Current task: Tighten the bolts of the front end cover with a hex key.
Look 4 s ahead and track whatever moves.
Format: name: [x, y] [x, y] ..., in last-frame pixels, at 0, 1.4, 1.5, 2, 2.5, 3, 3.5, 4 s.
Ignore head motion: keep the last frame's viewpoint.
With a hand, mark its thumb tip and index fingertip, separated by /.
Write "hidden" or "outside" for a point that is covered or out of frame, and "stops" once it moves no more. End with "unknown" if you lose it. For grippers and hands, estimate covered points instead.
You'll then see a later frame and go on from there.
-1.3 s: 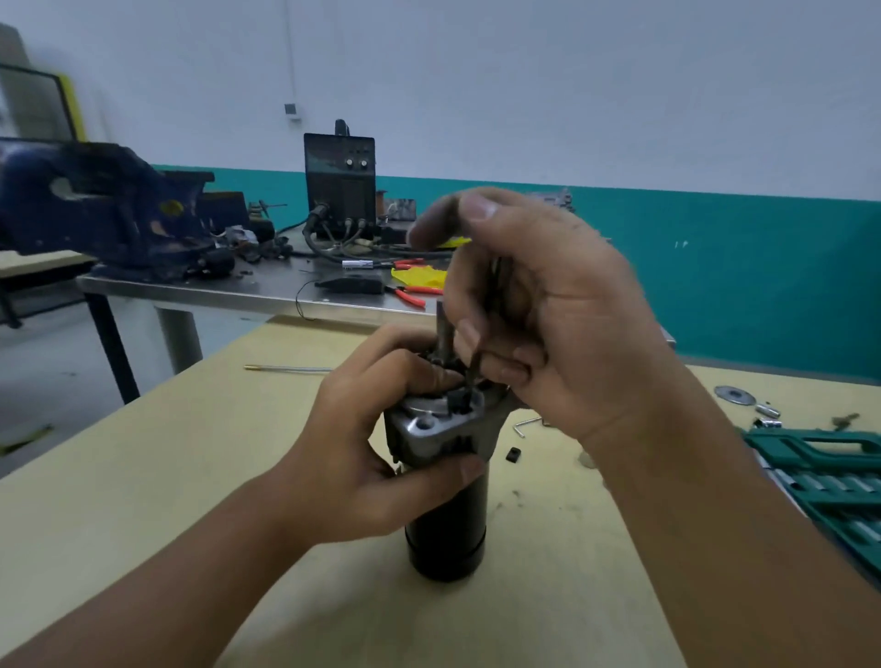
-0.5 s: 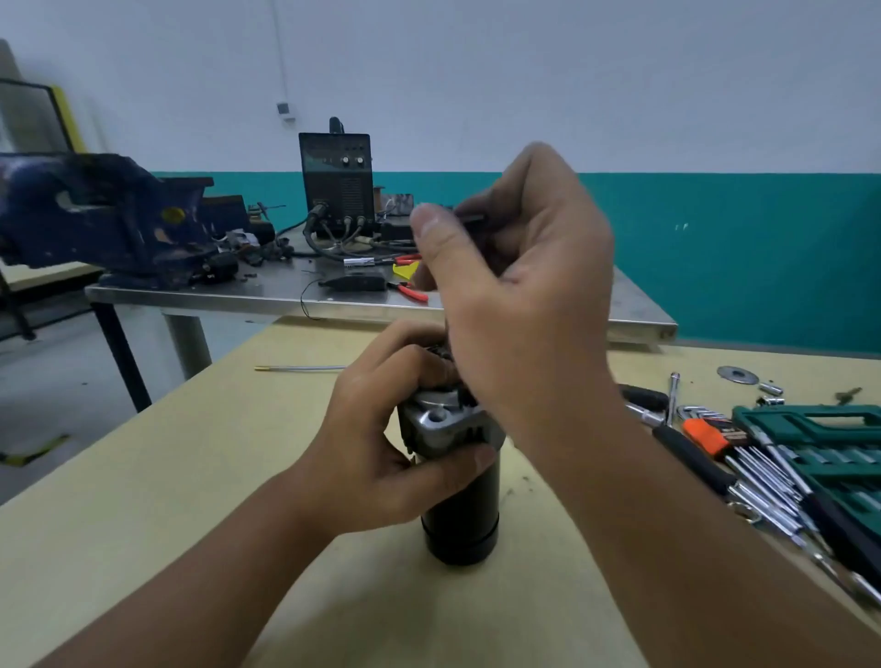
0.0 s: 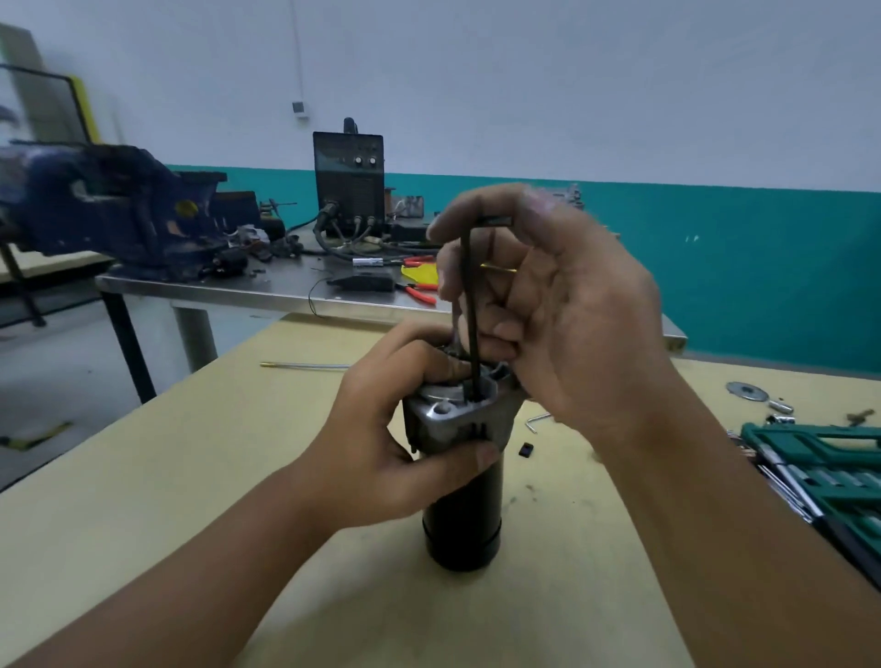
black L-shaped hex key: [471, 306] [480, 373] [476, 357] [476, 319] [490, 309] [483, 338] [498, 326] [484, 238]
left hand: [488, 428]/[455, 380] [504, 454]/[463, 382] [502, 452]/[460, 382] [497, 452]/[459, 374] [494, 437]/[466, 379] [504, 438]/[472, 379] [495, 440]/[464, 380] [493, 430]/[460, 381]
right hand: [508, 205]/[443, 237] [462, 218]/[509, 234] [446, 231]/[483, 234] [464, 224]/[432, 238] [480, 225]/[462, 227] [451, 228]/[456, 258] [493, 222]/[455, 232] [424, 234]/[491, 247]

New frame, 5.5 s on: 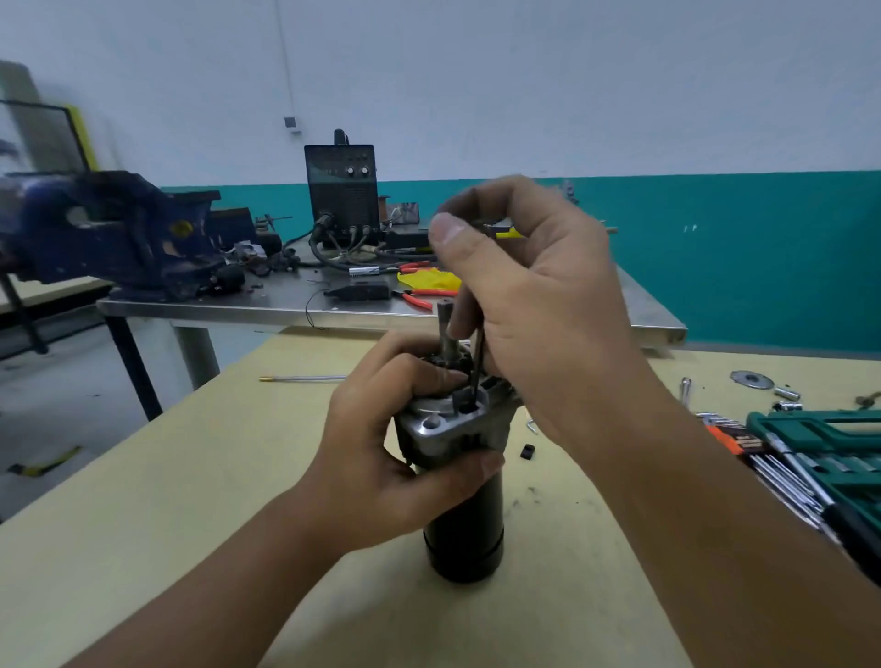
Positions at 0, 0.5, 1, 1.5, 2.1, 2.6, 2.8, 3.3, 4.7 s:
black L-shaped hex key: [479, 351] [460, 316] [435, 328] [433, 321] [493, 320] [496, 334] [486, 331] [470, 238] [433, 333]
left hand: [488, 444]/[455, 384] [491, 445]/[455, 388] [478, 430]/[444, 379] [485, 438]/[443, 389] [489, 450]/[462, 393] [483, 457]/[457, 399] [482, 458]/[449, 395] [489, 456]/[465, 410] [489, 460]/[473, 365]
right hand: [442, 223]/[455, 237] [425, 226]/[473, 238] [402, 266]/[390, 231] [435, 229]/[391, 237] [447, 227]/[475, 235] [490, 237]/[455, 237] [477, 245]/[455, 238] [406, 234]/[482, 250] [389, 269]/[401, 286]

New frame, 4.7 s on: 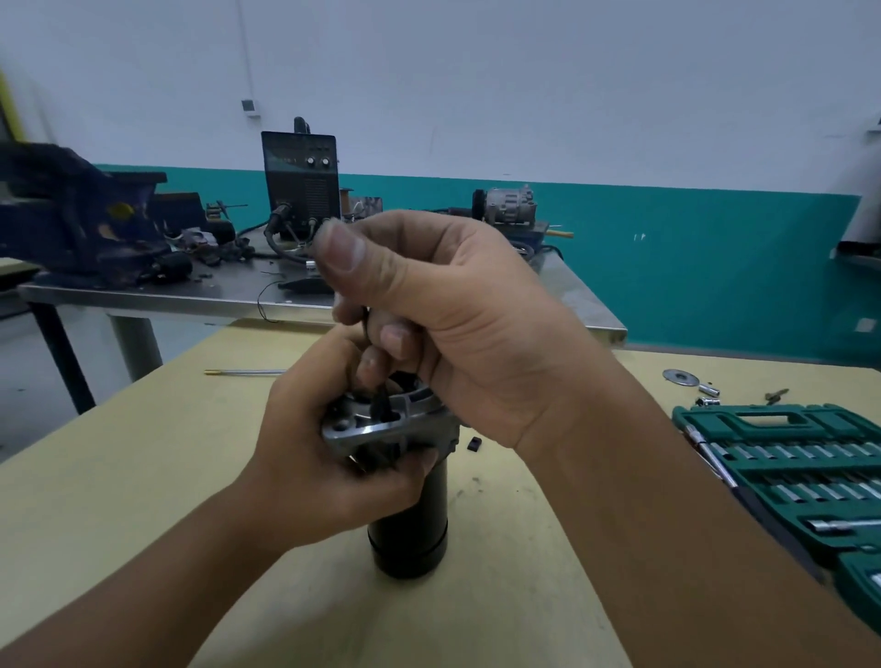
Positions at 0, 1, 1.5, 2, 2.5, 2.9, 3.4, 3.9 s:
black L-shaped hex key: [366, 324] [429, 327] [430, 344] [419, 342] [398, 327] [403, 318] [394, 313] [364, 304]
starter motor with silver end cover: [402, 457] [387, 473] [374, 478] [382, 477] [384, 476] [381, 478] [385, 480] [397, 485]
left hand: [425, 448]/[412, 357] [343, 436]/[350, 387] [344, 428]/[338, 393] [352, 423]/[354, 384] [344, 429]/[344, 389] [355, 417]/[353, 390] [356, 421]/[366, 380] [403, 425]/[389, 357]
right hand: [323, 261]/[334, 277] [420, 205]/[412, 274] [470, 200]/[437, 264] [427, 198]/[379, 283] [396, 315]/[379, 324] [385, 351]/[381, 329] [352, 359]/[369, 339] [314, 368]/[351, 346]

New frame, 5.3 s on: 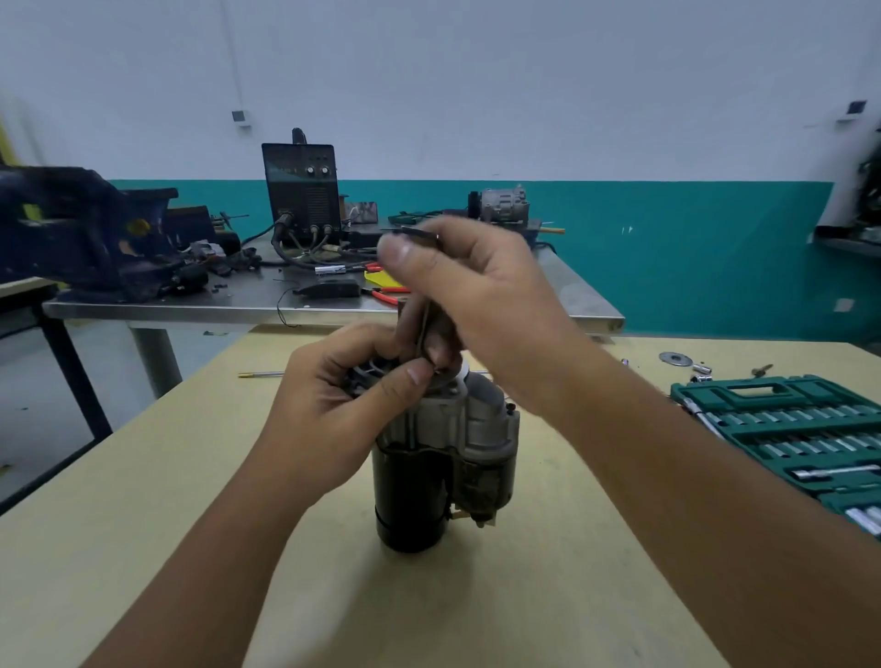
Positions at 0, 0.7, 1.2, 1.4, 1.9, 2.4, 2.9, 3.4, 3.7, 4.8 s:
black L-shaped hex key: [423, 320] [419, 304] [408, 301] [392, 313] [398, 297] [427, 325] [417, 301] [415, 312] [414, 314] [401, 305]
starter motor with silver end cover: [432, 448] [425, 448] [414, 444] [410, 439] [419, 440] [433, 447] stops
left hand: [421, 369]/[431, 363] [415, 363]/[428, 365] [394, 353]/[409, 346] [392, 352]/[402, 351] [395, 357]/[409, 350] [426, 366]/[434, 359] [424, 364]/[432, 367] [428, 362]/[436, 355] stops
right hand: [388, 251]/[391, 273] [419, 253]/[394, 253] [396, 246]/[396, 240] [388, 258]/[380, 264] [396, 214]/[377, 252] [383, 214]/[391, 243] [392, 235]/[381, 244] [395, 232]/[444, 237] [390, 239]/[394, 235] [379, 239]/[416, 244]

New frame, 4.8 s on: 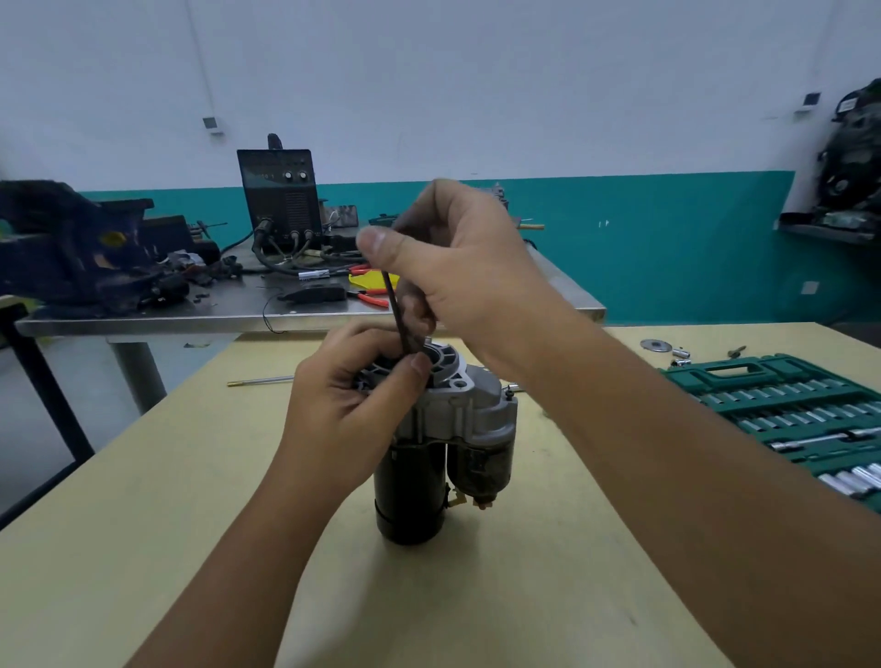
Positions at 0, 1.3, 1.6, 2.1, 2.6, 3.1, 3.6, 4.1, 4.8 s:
black L-shaped hex key: [394, 303] [386, 309] [377, 296] [381, 293] [406, 324] [393, 302] [403, 293] [406, 299] [387, 305]
left hand: [417, 358]/[426, 351] [408, 356]/[419, 350] [401, 356]/[416, 337] [396, 355]/[415, 337] [411, 357]/[420, 341] [401, 357]/[411, 336] [408, 359]/[410, 346] [411, 360]/[416, 341] [411, 357]/[418, 339]
right hand: [370, 240]/[406, 243] [337, 229]/[333, 234] [362, 243]/[386, 244] [383, 219]/[401, 242] [372, 258]/[381, 247] [377, 256]/[397, 237] [379, 226]/[393, 249] [382, 228]/[374, 244] [364, 248]/[404, 251]

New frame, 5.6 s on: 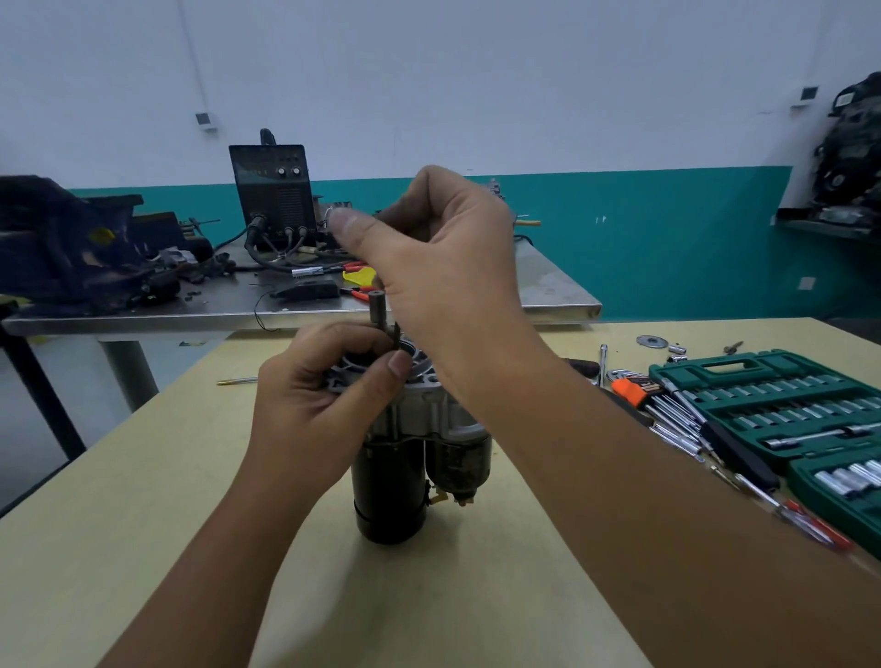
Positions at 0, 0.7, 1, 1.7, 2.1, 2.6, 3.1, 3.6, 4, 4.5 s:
black L-shaped hex key: [395, 332] [376, 296] [363, 293] [374, 317] [405, 326] [386, 298] [385, 295] [381, 305] [402, 325] [435, 338]
left hand: [394, 358]/[394, 343] [399, 358]/[406, 334] [392, 354]/[406, 342] [396, 357]/[410, 338] [415, 362]/[423, 353] [399, 359]/[408, 351] [389, 358]/[394, 348] [405, 421]/[371, 368] [422, 425]/[389, 366] [452, 433]/[406, 360]
right hand: [343, 226]/[390, 245] [348, 242]/[393, 239] [355, 222]/[387, 241] [311, 242]/[361, 259] [359, 234]/[384, 249] [368, 243]/[345, 240] [369, 236]/[362, 240] [368, 235]/[387, 246] [411, 242]/[435, 259] [428, 280]/[424, 274]

